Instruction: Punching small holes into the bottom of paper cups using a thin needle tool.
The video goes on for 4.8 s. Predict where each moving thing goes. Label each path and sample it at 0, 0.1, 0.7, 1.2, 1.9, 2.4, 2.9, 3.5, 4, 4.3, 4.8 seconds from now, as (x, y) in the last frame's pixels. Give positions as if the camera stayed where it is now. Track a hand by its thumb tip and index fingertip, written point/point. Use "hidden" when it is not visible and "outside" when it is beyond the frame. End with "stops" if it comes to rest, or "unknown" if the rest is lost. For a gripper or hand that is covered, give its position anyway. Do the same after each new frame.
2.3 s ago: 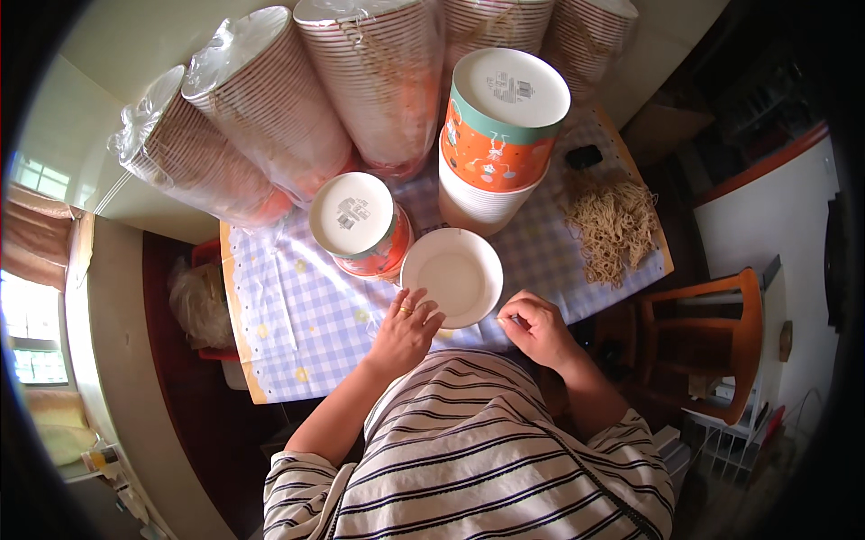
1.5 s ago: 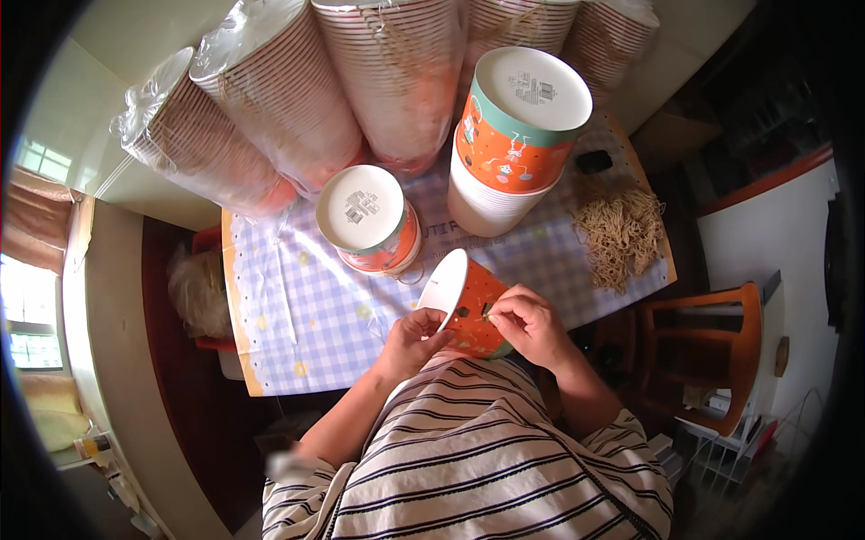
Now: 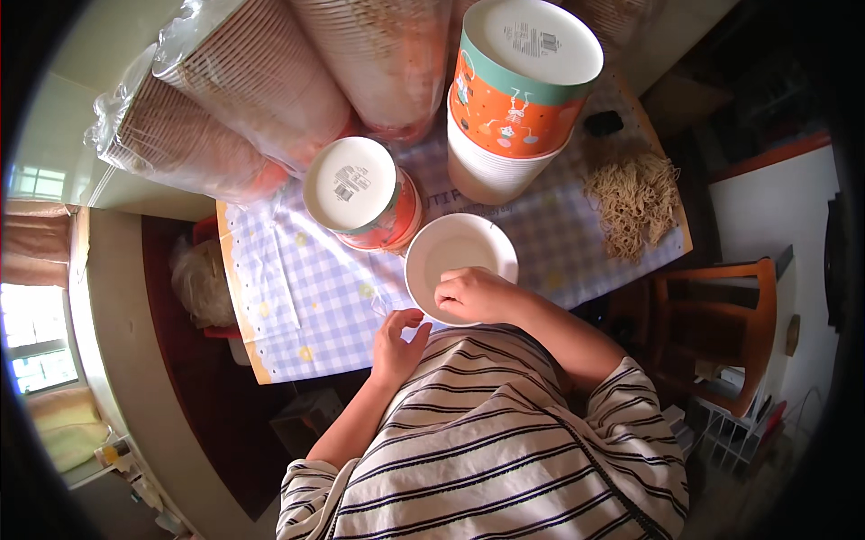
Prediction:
piece of tan twine: hidden hidden hidden hidden hidden (442, 317) (444, 315) (425, 306) (422, 307) (426, 298) (453, 273)
left hand: (424, 325)/(418, 314) (427, 324)/(422, 314) (428, 323)/(423, 313) (429, 324)/(424, 315) (428, 324)/(425, 317) (424, 336)/(425, 338) (409, 314)/(418, 314) (428, 313)/(434, 309) (426, 310)/(430, 304) (423, 309)/(427, 307) (418, 312)/(422, 308)
right hand: (444, 303)/(446, 304) (441, 303)/(443, 303) (440, 306)/(440, 306) (439, 308)/(439, 307) (435, 312)/(435, 309) (456, 327)/(443, 306) (460, 323)/(454, 309) (428, 308)/(417, 304) (427, 308)/(417, 305) (428, 290)/(425, 283) (438, 314)/(441, 308)

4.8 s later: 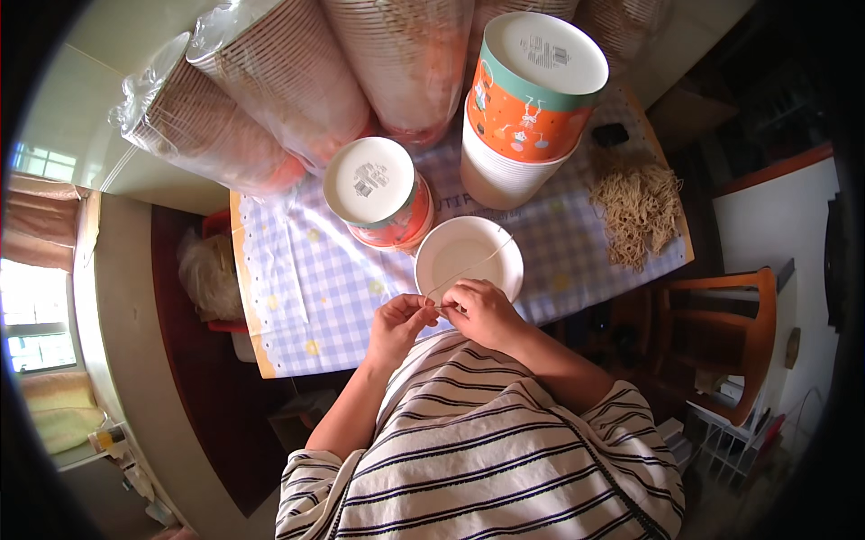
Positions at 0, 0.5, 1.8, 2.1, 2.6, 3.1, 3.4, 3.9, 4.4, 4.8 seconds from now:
orange paper cup with white interior: (468, 266) (469, 269) (453, 257) stops
piece of tan twine: (464, 271) (464, 279) (445, 271) (446, 268) (452, 268) (451, 264) stops
left hand: (429, 308)/(432, 304) (430, 324)/(426, 321) (439, 318)/(435, 317) (440, 318)/(436, 315) (441, 322)/(439, 313) (435, 321)/(435, 316) (434, 321)/(436, 320) (430, 317)/(434, 318) stops
right hand: (448, 310)/(451, 305) (453, 330)/(456, 330) (451, 312)/(442, 309) (453, 310)/(444, 307) (449, 313)/(443, 310) (448, 313)/(440, 311) (450, 306)/(440, 308) (449, 312)/(443, 309) stops

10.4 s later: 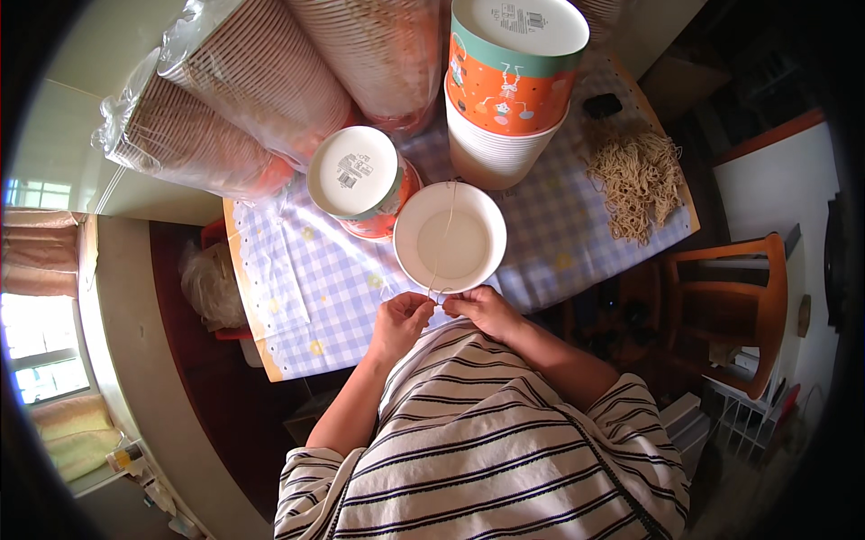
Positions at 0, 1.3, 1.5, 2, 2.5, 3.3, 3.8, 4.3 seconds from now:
orange paper cup with white interior: (450, 238) (451, 236) (451, 236) (452, 236) (454, 235) (453, 235) (457, 262) (448, 263)
piece of tan twine: (441, 246) (442, 243) (439, 246) (440, 244) (446, 243) (506, 211) (502, 260) (454, 290)
left hand: (430, 302)/(432, 304) (428, 302)/(431, 305) (425, 303)/(425, 304) (429, 310)/(428, 311) (440, 319)/(435, 320) (441, 295)/(452, 281) (444, 302)/(447, 289) (439, 304)/(439, 289)
right hand: (447, 303)/(443, 307) (446, 304)/(446, 306) (449, 311)/(452, 311) (441, 316)/(441, 306) (462, 297)/(460, 296) (505, 231)/(499, 200) (512, 250)/(506, 240) (468, 291)/(469, 282)

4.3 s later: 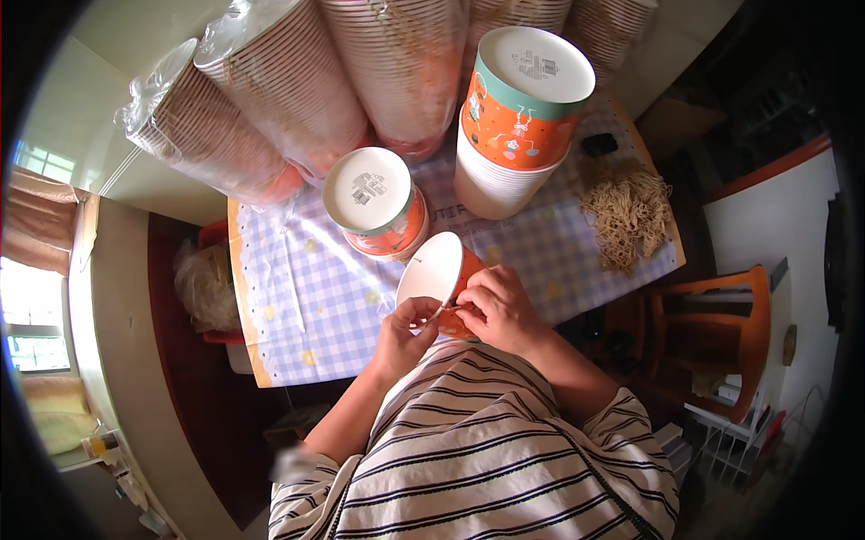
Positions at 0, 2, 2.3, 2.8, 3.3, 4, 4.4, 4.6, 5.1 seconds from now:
piece of tan twine: (451, 309) (458, 275) (461, 276) (460, 278) (459, 279) (462, 282) (448, 310) (443, 312) (443, 315)
left hand: (436, 322)/(437, 308) (434, 311)/(436, 301) (429, 311)/(432, 300) (425, 318)/(425, 295) (423, 320)/(426, 303) (425, 323)/(426, 305) (428, 327)/(429, 299) (432, 325)/(432, 297) (434, 324)/(437, 306)
right hand: (465, 311)/(467, 301) (452, 308)/(456, 303) (455, 308)/(459, 304) (450, 314)/(455, 310) (451, 314)/(454, 310) (454, 313)/(457, 309) (455, 317)/(459, 306) (447, 322)/(450, 309) (453, 323)/(457, 317)

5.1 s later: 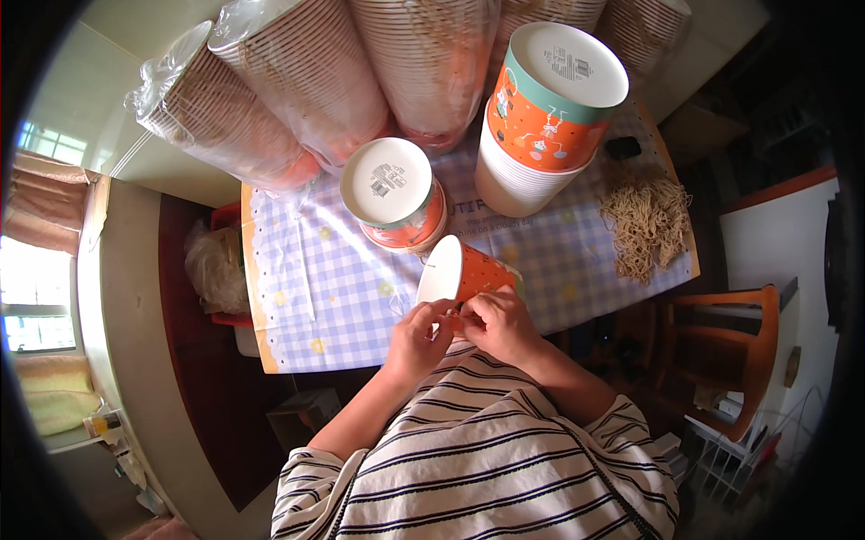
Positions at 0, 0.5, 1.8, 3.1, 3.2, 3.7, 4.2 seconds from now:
orange paper cup with white interior: (466, 279) (464, 285) (466, 286) (475, 276) (468, 273) (454, 289) (437, 297)
piece of tan twine: (457, 313) (476, 289) (483, 284) hidden hidden hidden (453, 310)
left hand: (447, 321)/(451, 303) (449, 318)/(447, 308) (451, 318)/(445, 310) (449, 286)/(448, 278) (446, 298)/(446, 290) (420, 338)/(434, 334) (451, 321)/(443, 301)
right hand: (466, 321)/(471, 316) (469, 316)/(471, 310) (473, 318)/(478, 318) (476, 342)/(477, 333) (494, 316)/(500, 313) (501, 277)/(498, 268) (464, 313)/(470, 307)

